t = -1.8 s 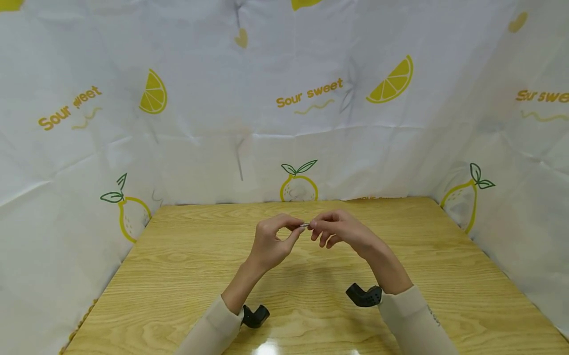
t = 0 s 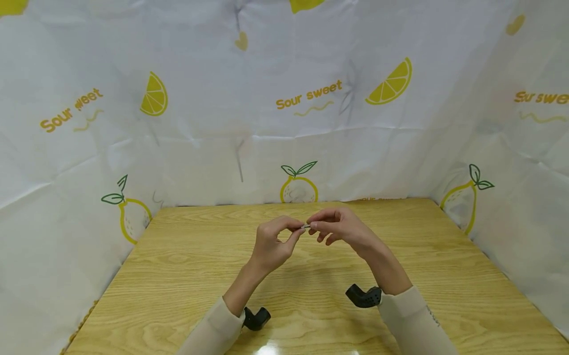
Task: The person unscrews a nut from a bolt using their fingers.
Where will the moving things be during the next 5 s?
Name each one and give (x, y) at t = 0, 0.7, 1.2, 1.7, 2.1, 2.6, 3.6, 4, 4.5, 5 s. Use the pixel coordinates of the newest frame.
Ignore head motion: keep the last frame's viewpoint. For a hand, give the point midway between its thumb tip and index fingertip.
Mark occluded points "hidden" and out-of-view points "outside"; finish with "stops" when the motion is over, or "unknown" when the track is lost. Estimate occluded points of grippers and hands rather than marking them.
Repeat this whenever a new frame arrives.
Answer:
silver metal bolt: (305, 227) (305, 226) (305, 226) (305, 226) (305, 225) (305, 224) (301, 230) (294, 238) (292, 247) (292, 247)
small silver nut: (312, 225) (313, 224) (312, 225) (313, 224) (314, 223) (318, 221) (321, 219) (322, 218) (322, 220) (318, 230)
left hand: (311, 230) (311, 229) (311, 229) (311, 229) (310, 229) (309, 228) (306, 232) (300, 239) (297, 248) (297, 249)
right hand: (317, 226) (317, 228) (317, 226) (318, 230) (317, 225) (322, 223) (326, 220) (328, 219) (327, 222) (324, 232)

